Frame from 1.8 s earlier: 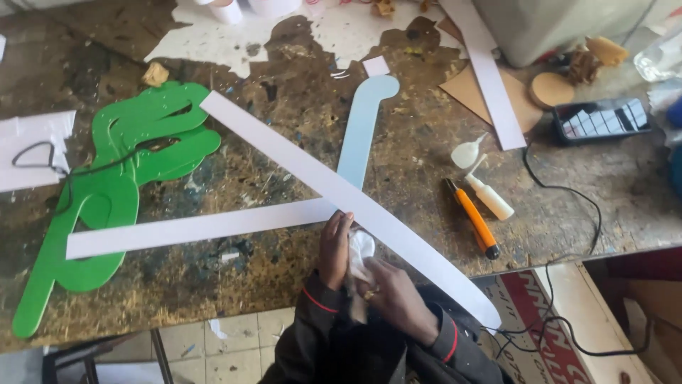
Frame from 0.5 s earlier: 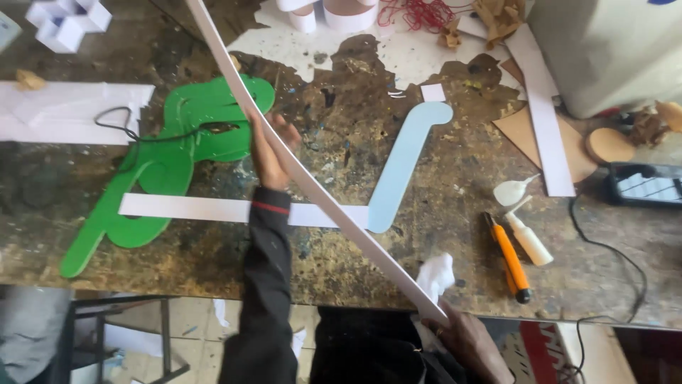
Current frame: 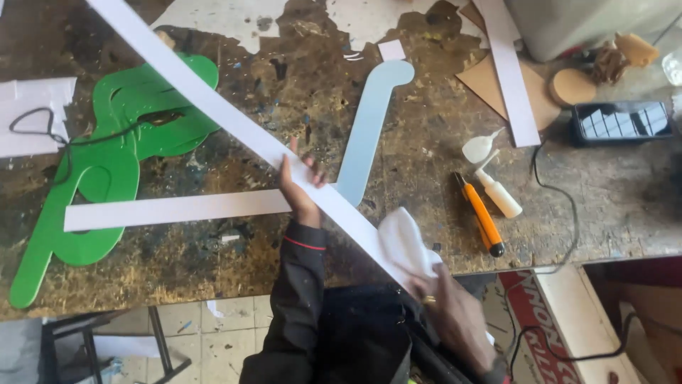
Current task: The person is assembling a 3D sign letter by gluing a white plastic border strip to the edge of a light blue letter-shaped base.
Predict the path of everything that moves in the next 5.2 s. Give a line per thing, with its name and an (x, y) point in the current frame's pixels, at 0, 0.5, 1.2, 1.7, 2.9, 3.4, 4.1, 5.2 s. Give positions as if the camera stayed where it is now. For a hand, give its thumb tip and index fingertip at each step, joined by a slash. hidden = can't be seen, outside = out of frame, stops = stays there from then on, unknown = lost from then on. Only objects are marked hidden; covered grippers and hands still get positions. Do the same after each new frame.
long white plastic strip: (264, 144) (279, 156) (259, 173) (235, 163) (266, 156) (253, 168) (215, 182) (217, 193)
light blue letter base: (365, 131) (365, 131) (365, 131) (365, 131) (365, 131) (365, 131) (365, 131) (384, 128)
crumpled white cloth: (405, 243) (411, 252) (540, 210) (561, 173) stops
left hand: (288, 156)/(295, 138) (272, 153)/(288, 130) (234, 160)/(258, 150) (232, 165)/(232, 161) (392, 267)/(397, 261) (392, 229)/(399, 225) (412, 200)/(417, 185) (407, 265)/(411, 244)
right hand: (417, 283)/(428, 273) (432, 281)/(438, 252) (536, 233)/(559, 222) (448, 246)/(466, 220) (406, 240)/(412, 207) (427, 271)/(431, 236) (391, 190)/(382, 157) (390, 149)/(432, 133)

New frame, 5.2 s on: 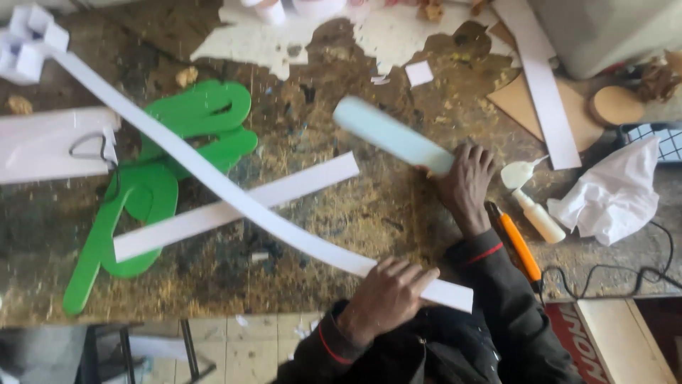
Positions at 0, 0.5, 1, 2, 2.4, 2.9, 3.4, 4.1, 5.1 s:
long white plastic strip: (245, 205) (249, 206) (209, 248) (258, 220) (257, 216) (253, 225) (247, 227) (274, 221) (268, 216)
light blue letter base: (410, 144) (442, 191) (441, 199) (454, 181) (455, 179) (450, 182) (446, 181) (443, 185) (459, 177)
orange utility knife: (518, 247) (518, 247) (518, 247) (518, 247) (518, 247) (518, 247) (518, 247) (518, 247) (509, 225)
left hand: (430, 286)/(435, 266) (411, 298)/(424, 287) (397, 264)/(393, 260) (410, 230)/(409, 236) (417, 236)/(413, 239) (420, 234)/(414, 240) (416, 234)/(412, 241) (418, 229)/(411, 232) (409, 232)/(406, 233)
right hand: (416, 165)/(461, 151) (414, 230)/(450, 230) (426, 253)/(425, 226) (437, 221)/(436, 209) (441, 223)/(437, 216) (444, 218)/(443, 203) (441, 219)/(438, 205) (444, 218)/(444, 204) (504, 230)/(503, 224)

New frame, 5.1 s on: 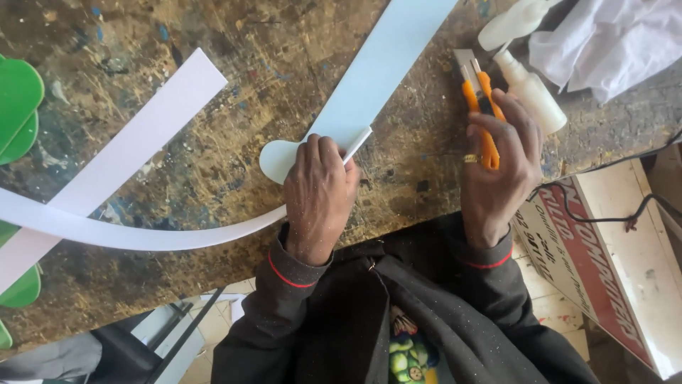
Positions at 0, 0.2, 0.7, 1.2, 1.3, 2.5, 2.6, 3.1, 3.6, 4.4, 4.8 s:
long white plastic strip: (107, 236) (96, 238) (128, 125) (95, 111) (91, 111) (120, 139) (114, 141) (112, 195) (92, 214) (97, 220) (104, 220)
light blue letter base: (380, 66) (380, 66) (380, 66) (380, 66) (380, 66) (380, 66) (380, 66) (380, 66) (384, 47) (393, 56) (384, 62)
orange utility knife: (482, 112) (493, 123) stops
left hand: (342, 159)/(336, 164) (358, 173)/(348, 172) (429, 180)/(464, 151) (428, 178)/(457, 148) (428, 175)/(452, 147) (299, 207)/(252, 161) (352, 223)/(320, 164) (363, 172)/(354, 161) (330, 158)/(319, 155) (328, 156)/(328, 160) (335, 155)/(328, 162)
right hand: (474, 124)/(472, 118) (421, 154)/(429, 136) (429, 188)/(413, 180) (424, 186)/(413, 186) (425, 186)/(413, 187) (441, 199)/(433, 205) (434, 210)/(430, 212) (432, 160)/(422, 149) (365, 120)/(364, 91) (370, 116)/(371, 96) (375, 116)/(374, 99)

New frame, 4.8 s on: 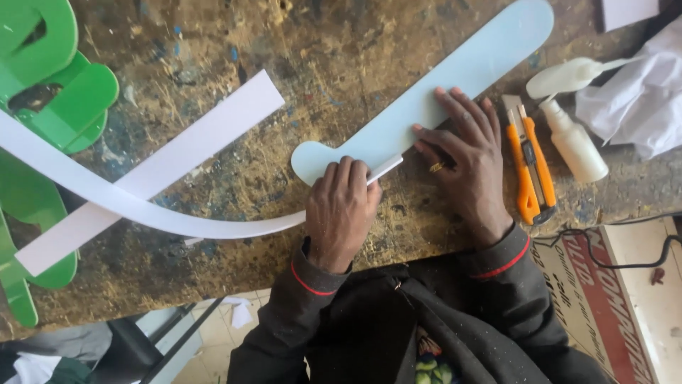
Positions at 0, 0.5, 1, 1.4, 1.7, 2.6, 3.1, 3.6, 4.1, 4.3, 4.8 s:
long white plastic strip: (155, 217) (156, 215) (146, 217) (141, 223) (144, 224) (143, 221) (145, 221) (144, 219) (133, 215) (136, 212) (143, 210)
translucent glue squeeze bottle: (564, 77) (564, 77) (564, 77) (564, 77) (564, 77) (564, 77) (564, 77) (564, 77) (564, 77) (559, 72) (447, 85)
right hand: (414, 145)/(415, 130) (412, 146)/(414, 131) (415, 147)/(415, 131) (414, 145)/(415, 131) (414, 146)/(415, 131) (415, 146)/(416, 132) (415, 146)/(416, 133) (415, 146)/(416, 133) (543, 92)/(618, 61) (548, 67)/(590, 51) (431, 90)/(448, 74)

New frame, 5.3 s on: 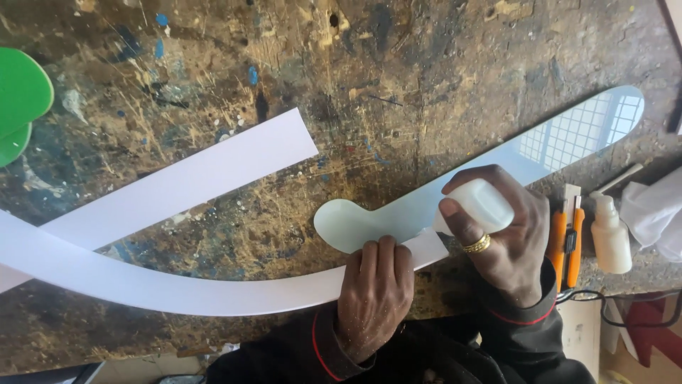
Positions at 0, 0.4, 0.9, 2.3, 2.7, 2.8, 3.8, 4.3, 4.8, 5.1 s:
long white plastic strip: (128, 286) (132, 284) (132, 283) (129, 283) (127, 283) (128, 288) (131, 334) (130, 343) (128, 324) (122, 309)
translucent glue squeeze bottle: (474, 208) (472, 213) (467, 215) (500, 209) (540, 212) (551, 189) (503, 124) stops
small white spray bottle: (611, 240) (611, 240) (611, 240) (611, 240) (611, 240) (611, 240) (611, 240) (604, 232) (553, 226) (472, 193)
right hand: (448, 207)/(450, 199) (443, 210)/(444, 201) (436, 212)/(439, 203) (469, 204)/(471, 195) (518, 206)/(510, 187) (550, 194)/(544, 165) (474, 261)/(478, 261) (589, 235)/(627, 236) (576, 236)/(551, 267) (440, 202)/(468, 214)

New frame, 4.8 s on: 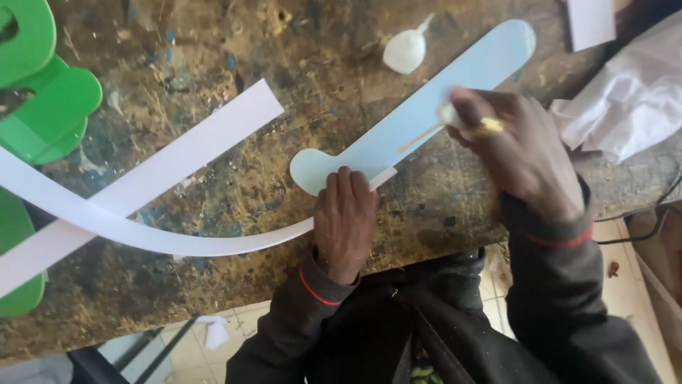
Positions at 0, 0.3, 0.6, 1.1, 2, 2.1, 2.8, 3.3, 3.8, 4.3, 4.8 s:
long white plastic strip: (139, 236) (136, 236) (139, 236) (135, 242) (101, 241) (96, 235) (106, 221) (140, 214) (136, 218) (134, 223) (109, 218)
small white spray bottle: (458, 115) (404, 118) (413, 116) (535, 108) (525, 98) stops
left hand: (363, 178)/(359, 194) (359, 177)/(362, 198) (360, 177)/(362, 197) (366, 176)/(361, 194) (367, 178)/(355, 183) (367, 178)/(357, 184) (378, 167)/(369, 173) (382, 157)/(374, 168) (378, 161)/(375, 165) (369, 163)/(371, 166) (355, 188)/(348, 183)
right hand: (457, 101)/(463, 147) (372, 120)/(405, 135) (381, 120)/(416, 128) (510, 102)/(529, 102) (411, 166)/(402, 146) (421, 164)/(418, 133) (424, 137)/(437, 106) (413, 148)/(407, 143) (416, 143)/(412, 160) stops

